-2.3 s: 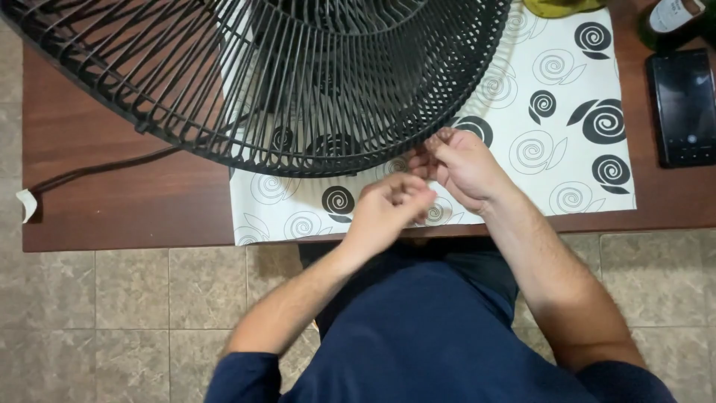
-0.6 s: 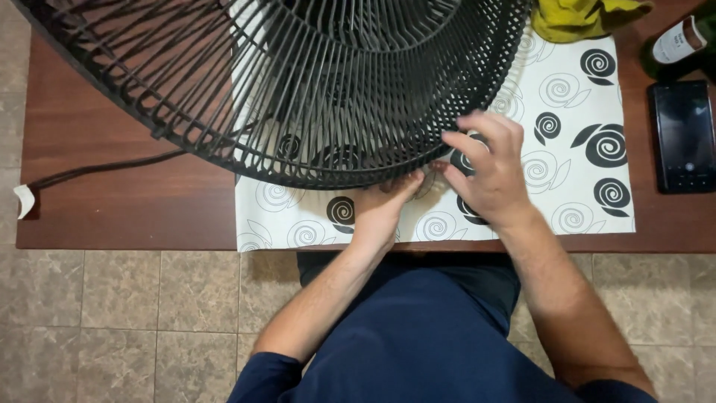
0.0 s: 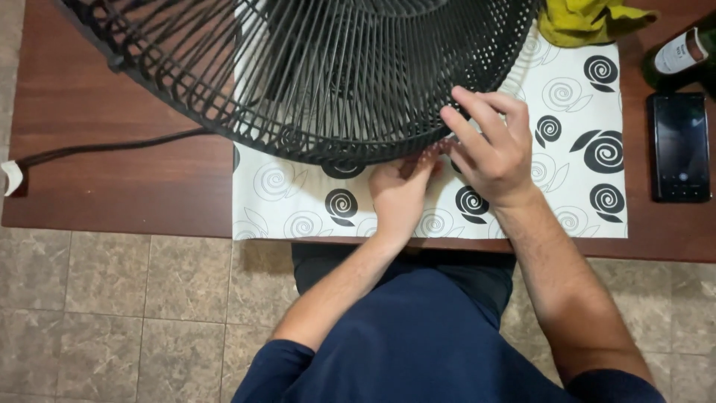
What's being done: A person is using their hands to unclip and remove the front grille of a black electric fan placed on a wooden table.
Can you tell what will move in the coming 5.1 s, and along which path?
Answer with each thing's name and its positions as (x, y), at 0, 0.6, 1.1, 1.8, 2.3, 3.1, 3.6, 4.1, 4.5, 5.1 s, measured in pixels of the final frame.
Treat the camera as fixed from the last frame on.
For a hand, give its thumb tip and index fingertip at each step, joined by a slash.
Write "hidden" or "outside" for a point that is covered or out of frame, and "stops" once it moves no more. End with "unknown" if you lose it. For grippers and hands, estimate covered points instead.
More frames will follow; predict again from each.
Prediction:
black electric fan with round grille: (327, 54) (329, 49) (333, 54) (339, 55) (343, 61) (342, 60) (342, 59) (338, 59) stops
left hand: (439, 145)/(435, 147) (436, 149)/(427, 145) (422, 155)/(422, 164) (424, 153)/(419, 154) (421, 161)/(403, 143) (418, 162)/(411, 172) (419, 163)/(412, 173) (420, 167)/(408, 161) (423, 167)/(413, 169) (427, 163)/(415, 167)
right hand: (435, 132)/(441, 108) (431, 131)/(440, 113) (427, 137)/(441, 99) (430, 137)/(448, 100) (432, 155)/(433, 161) (431, 162)/(432, 171) (435, 164)/(425, 170) (429, 168)/(425, 176) (428, 168)/(426, 172) (421, 172)/(422, 162)

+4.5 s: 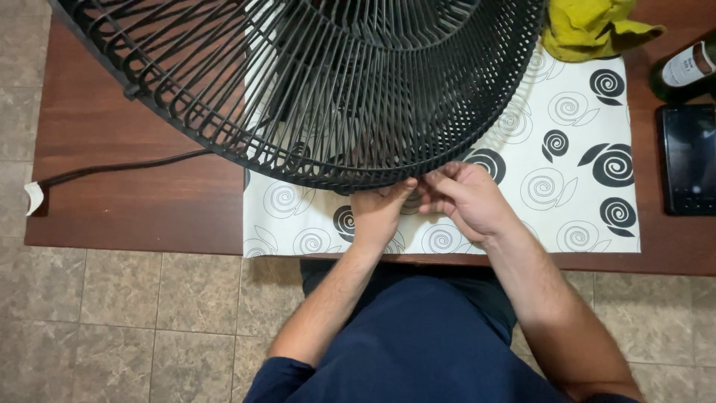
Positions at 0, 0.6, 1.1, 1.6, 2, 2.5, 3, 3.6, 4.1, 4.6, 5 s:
black electric fan with round grille: (331, 71) (327, 72) (310, 47) (306, 57) (310, 42) outside outside outside (366, 58) (370, 54) (365, 60)
small black U-shaped grille clip: hidden hidden hidden (424, 182) (527, 148) (539, 142) (533, 152) stops
left hand: (420, 176)/(410, 178) (423, 172)/(411, 177) (424, 173)/(414, 184) (421, 177)/(405, 166) (411, 164)/(394, 163) (421, 183)/(417, 167) (432, 208)/(417, 173) (372, 194)/(369, 201) (340, 181)/(308, 172) (401, 177)/(354, 148) (410, 180)/(363, 152)
right hand: (426, 177)/(424, 181) (419, 181)/(420, 170) (417, 177)/(416, 161) (429, 193)/(424, 177) (512, 155)/(528, 146) (517, 149)/(532, 141) (507, 153)/(527, 137) (411, 187)/(428, 162) (394, 184)/(395, 136) (437, 157)/(441, 96) (454, 183)/(436, 193)

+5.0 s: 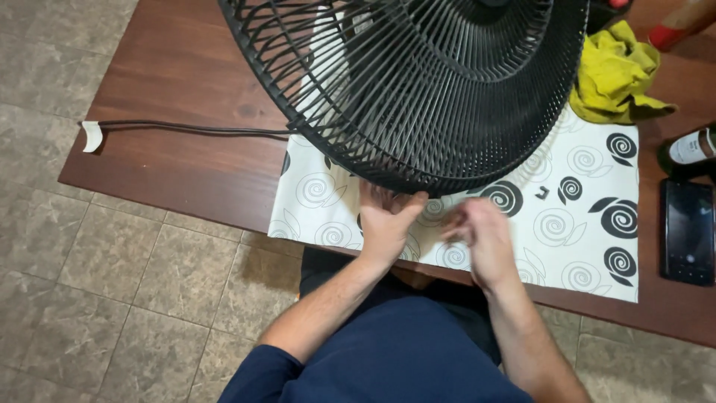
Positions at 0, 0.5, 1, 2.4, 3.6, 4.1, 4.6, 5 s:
black electric fan with round grille: (416, 76) (417, 72) (415, 69) (411, 78) (412, 83) (403, 85) stops
left hand: (428, 196)/(388, 163) (434, 199)/(398, 169) (429, 197)/(394, 175) (433, 203)/(395, 172) (436, 198)/(401, 181) (433, 209)/(437, 206) (422, 197)/(431, 204) (432, 204)/(431, 204)
right hand: (468, 207)/(449, 214) (443, 196)/(438, 214) (444, 205)/(434, 207) (445, 206)/(440, 207) (454, 194)/(439, 198) (442, 211)/(459, 207) (433, 197)/(450, 194) (445, 195)/(492, 160)

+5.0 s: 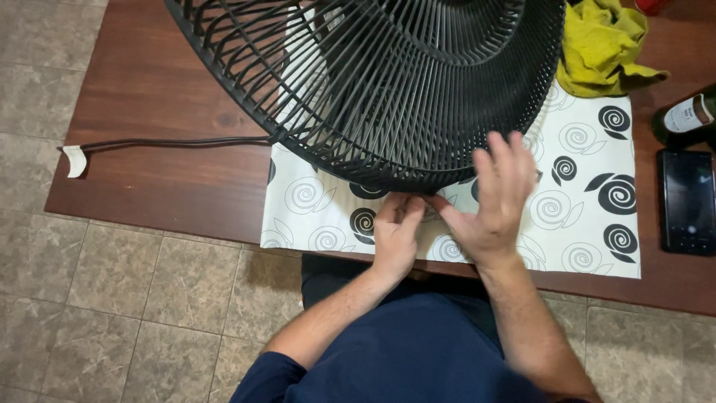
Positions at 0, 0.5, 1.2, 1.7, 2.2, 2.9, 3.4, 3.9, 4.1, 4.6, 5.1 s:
left hand: (421, 197)/(420, 196) (421, 191)/(406, 189) (424, 194)/(409, 190) (416, 205)/(413, 192) (416, 211)/(414, 194) (406, 203)/(412, 191) (403, 198)/(407, 194) (406, 200)/(409, 197) (406, 203)/(412, 196) (411, 205)/(417, 193) (404, 201)/(406, 190)
right hand: (431, 186)/(476, 148) (424, 190)/(439, 153) (423, 195)/(440, 173) (420, 193)/(424, 194) (426, 192)/(426, 195) (425, 189)/(429, 189) (430, 197)/(431, 198) (418, 207)/(432, 204) (427, 193)/(432, 198) (432, 186)/(433, 190) (428, 192)/(431, 193)

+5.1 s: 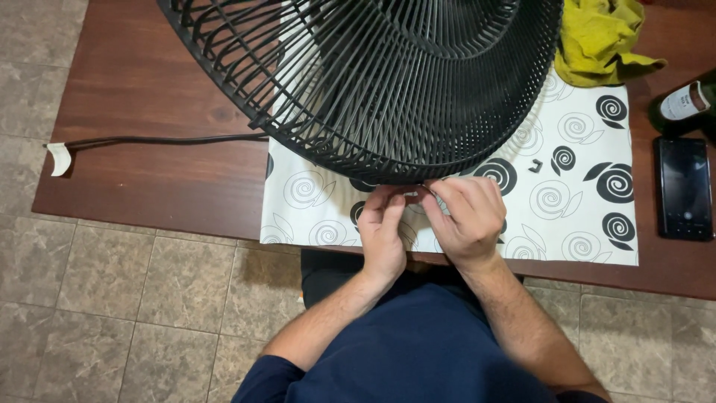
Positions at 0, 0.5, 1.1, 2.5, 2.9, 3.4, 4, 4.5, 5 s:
black electric fan with round grille: (375, 69) (375, 69) (375, 69) (378, 67) (378, 65) (387, 69) (418, 67) (413, 69) (407, 65)
left hand: (401, 194)/(403, 183) (413, 189)/(413, 182) (445, 218)/(438, 203) (451, 184)/(426, 154) (433, 178)/(412, 157) (426, 201)/(394, 155) (430, 182)/(392, 151) (356, 171)/(351, 141) (364, 128)/(324, 87)
right hand: (426, 184)/(429, 185) (429, 181)/(437, 183) (446, 177)/(454, 148) (536, 139)/(553, 125) (495, 154)/(506, 128) (504, 147)/(463, 144) (540, 128)/(514, 129) (544, 142)/(570, 123) (535, 118)/(493, 111)

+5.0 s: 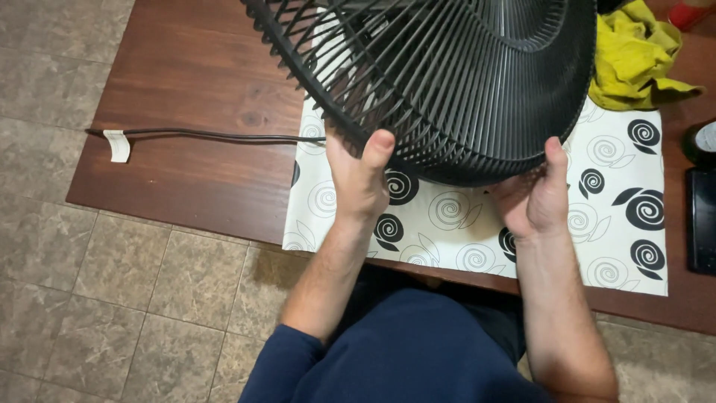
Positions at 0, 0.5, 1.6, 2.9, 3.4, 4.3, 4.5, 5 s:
black electric fan with round grille: (439, 73) (404, 89) (404, 94) (396, 85) (395, 89) (393, 97) (393, 98) (394, 92)
left hand: (391, 131)/(354, 91) (437, 217)/(393, 170) (417, 212)/(375, 157) (388, 223)/(381, 199) (405, 202)/(396, 198) (409, 207)/(392, 196) (408, 200)/(390, 198) (403, 192)/(385, 194)
right hand: (559, 130)/(517, 122) (585, 123)/(539, 109) (581, 132)/(521, 117) (406, 206)/(460, 151) (426, 212)/(456, 160) (422, 209)/(442, 167) (419, 206)/(441, 168) (420, 200)/(422, 178)

